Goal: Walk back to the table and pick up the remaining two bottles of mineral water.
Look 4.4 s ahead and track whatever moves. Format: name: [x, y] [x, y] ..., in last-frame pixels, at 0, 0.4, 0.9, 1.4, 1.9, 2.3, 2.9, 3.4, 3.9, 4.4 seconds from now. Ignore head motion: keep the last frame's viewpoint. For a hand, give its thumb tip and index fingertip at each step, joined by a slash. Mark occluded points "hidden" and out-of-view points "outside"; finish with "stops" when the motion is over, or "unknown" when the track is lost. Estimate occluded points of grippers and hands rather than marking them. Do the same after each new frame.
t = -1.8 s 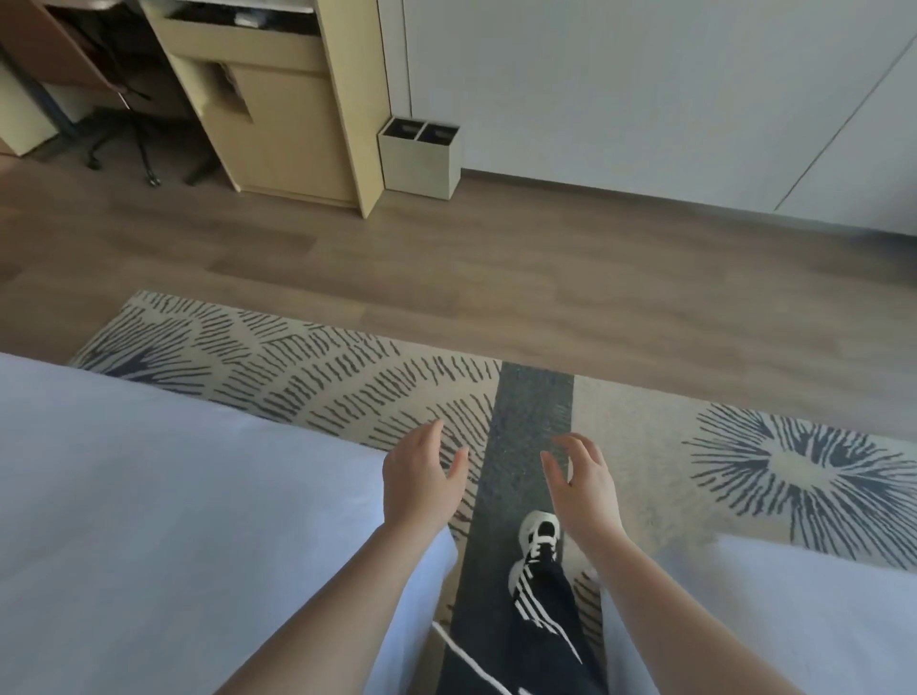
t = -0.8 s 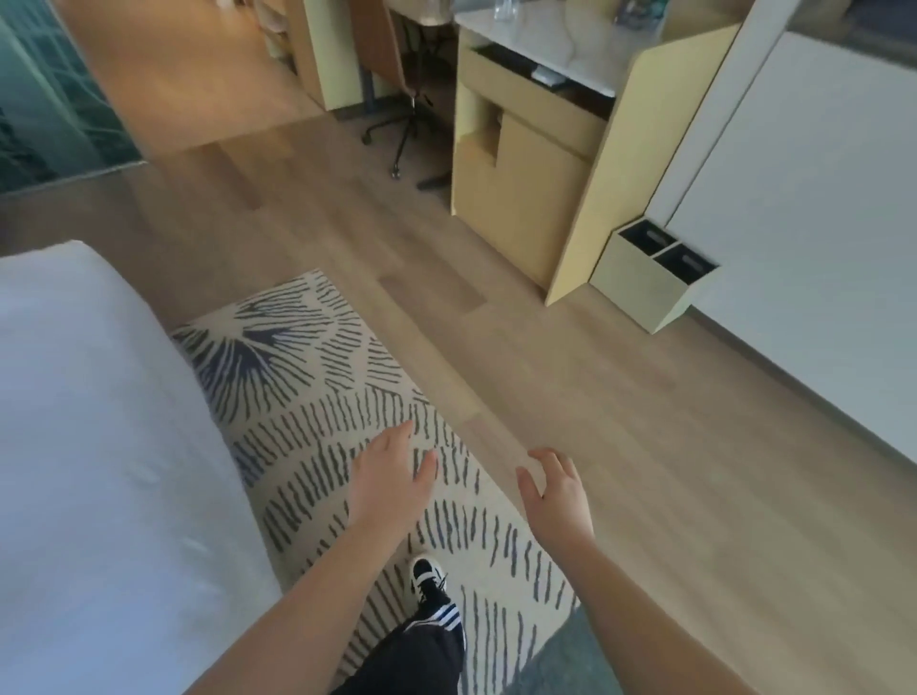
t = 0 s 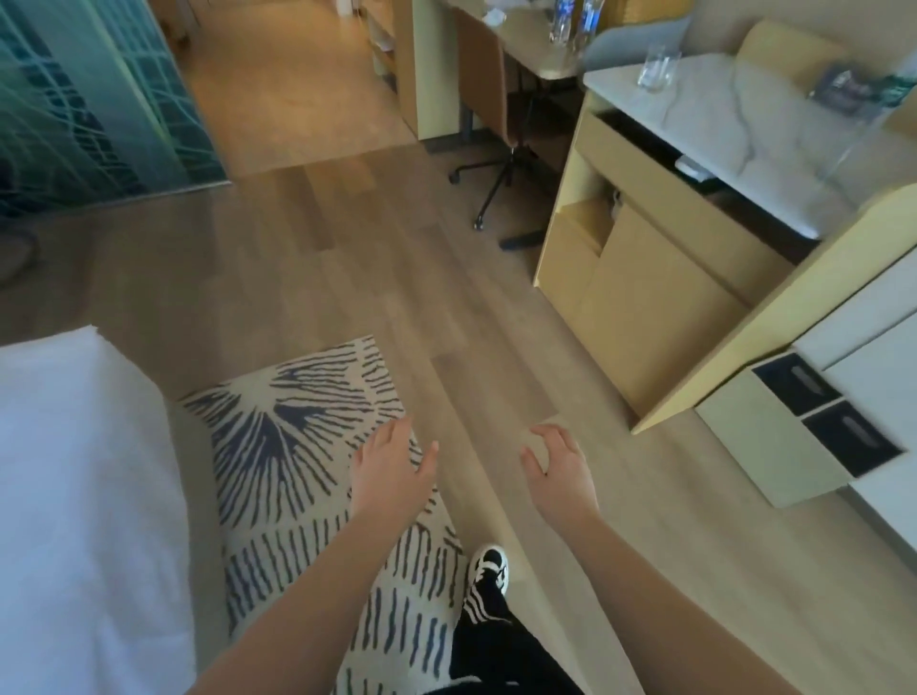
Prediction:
clear water bottle with blue label: [562, 20] [562, 20] [562, 20] [562, 20] [562, 20] [562, 20] [562, 20] [572, 15] [562, 15] [554, 38]
clear water bottle with blue label: [587, 21] [587, 21] [587, 21] [587, 21] [587, 21] [587, 21] [587, 21] [593, 21] [571, 25] [543, 45]
left hand: [432, 438]/[408, 410] [475, 276]/[450, 266] [448, 162]/[433, 156] [451, 100]/[440, 97] [503, 34]/[498, 30] [530, 15]/[530, 11] outside outside outside [554, 5]/[566, 4]
right hand: [524, 446]/[529, 429] [541, 282]/[545, 277] [490, 176]/[495, 176] [487, 109]/[493, 110] [529, 41]/[536, 42] [554, 35]/[564, 39] [572, 0]/outside outside outside [546, 17]/[556, 12]

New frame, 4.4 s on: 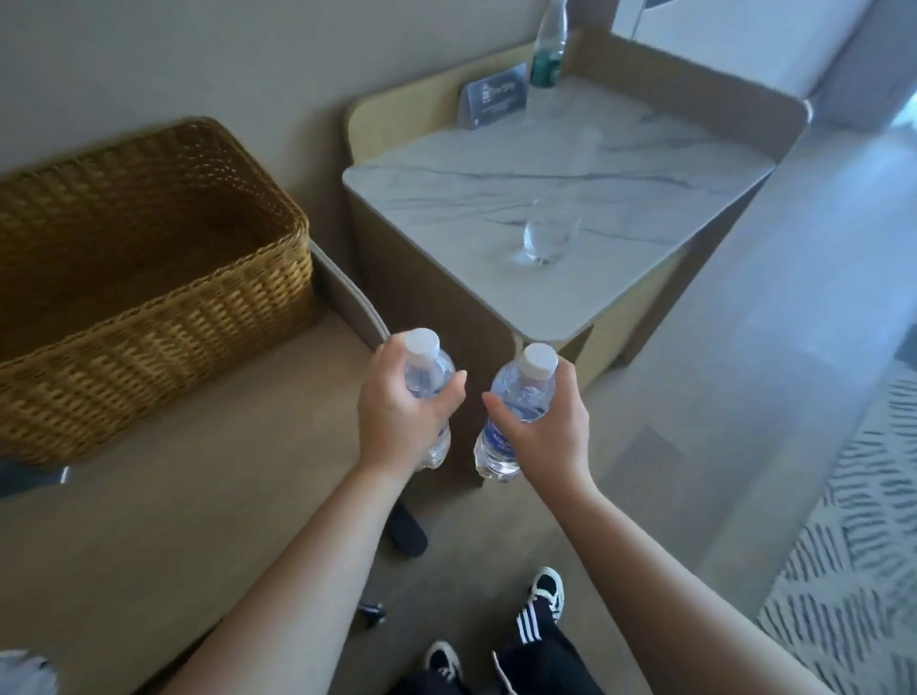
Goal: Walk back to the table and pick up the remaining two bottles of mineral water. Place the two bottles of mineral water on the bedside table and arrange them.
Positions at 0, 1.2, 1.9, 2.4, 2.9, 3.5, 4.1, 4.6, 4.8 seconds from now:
clear water bottle with blue label: [427, 398] outside outside outside outside outside outside outside outside
clear water bottle with blue label: [516, 411] outside outside outside outside outside outside outside outside
left hand: [464, 373]/[428, 349] outside outside outside outside outside outside outside outside
right hand: [483, 397]/[529, 360] outside outside outside outside outside outside outside outside

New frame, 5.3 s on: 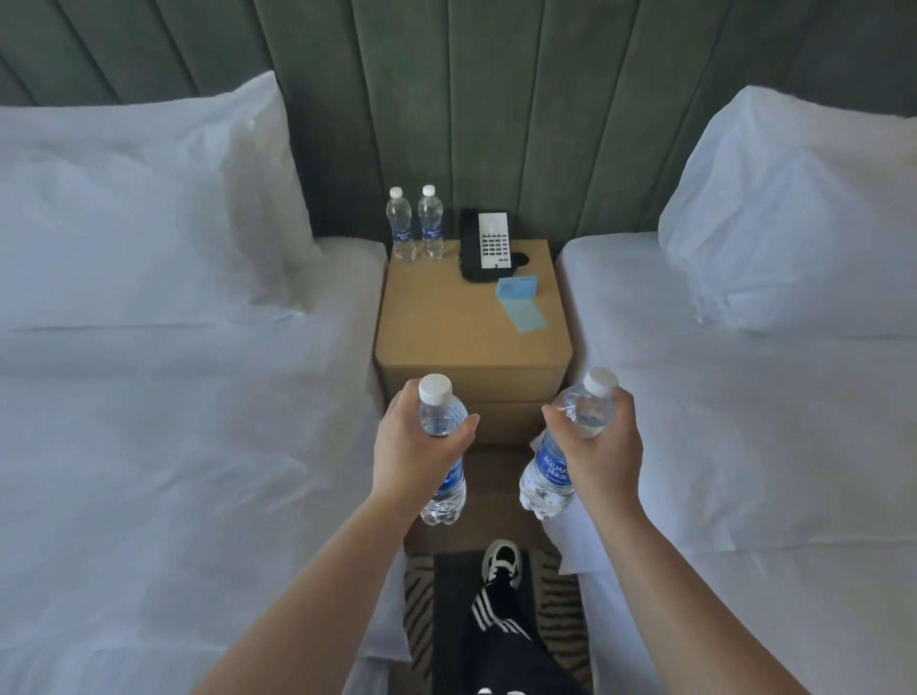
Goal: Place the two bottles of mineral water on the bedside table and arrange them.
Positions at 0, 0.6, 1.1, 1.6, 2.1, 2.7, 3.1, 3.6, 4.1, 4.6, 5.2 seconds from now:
clear water bottle with blue label: [441, 449] [499, 265] [505, 207] [529, 196] [526, 207] [524, 206] stops
clear water bottle with blue label: [567, 443] [573, 266] [569, 218] [561, 199] [550, 206] [549, 207] [548, 206] stops
left hand: [475, 415]/[445, 398] [524, 240]/[503, 232] [520, 195]/[511, 178] [543, 184]/[531, 179] [539, 198]/[528, 191] [534, 199]/[517, 191] [532, 200]/[521, 190] [530, 197]/[522, 183] [525, 198]/[517, 184] [527, 193]/[510, 182] [442, 215]/[426, 211]
right hand: [544, 407]/[584, 385] [558, 245]/[587, 228] [556, 204]/[579, 192] [555, 186]/[570, 185] [543, 197]/[553, 191] [542, 208]/[552, 193] [543, 207]/[550, 190] [544, 200]/[550, 184] [538, 201]/[552, 188] [541, 197]/[555, 182] [484, 206]/[487, 200]

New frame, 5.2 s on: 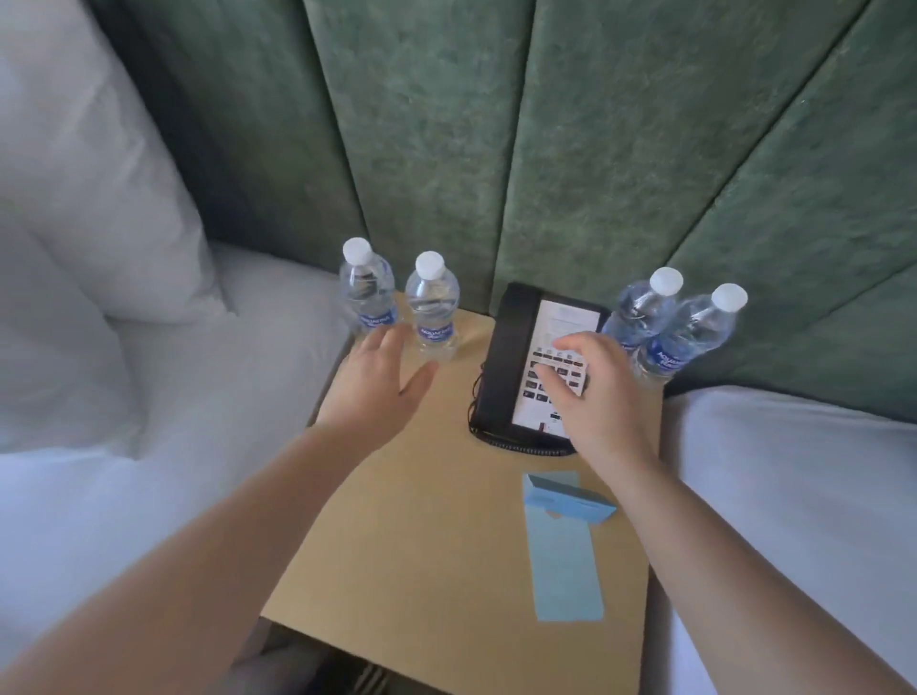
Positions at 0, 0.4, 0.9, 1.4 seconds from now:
clear water bottle with blue label: [368, 291] [368, 291] [373, 291] [413, 266]
clear water bottle with blue label: [433, 305] [433, 305] [434, 303] [457, 280]
left hand: [431, 361]/[407, 326] [338, 307]/[314, 277] [378, 282]/[365, 251] [412, 261]/[407, 231]
right hand: [540, 368]/[554, 349] [444, 322]/[468, 292] [401, 308]/[432, 265] [426, 277]/[462, 248]

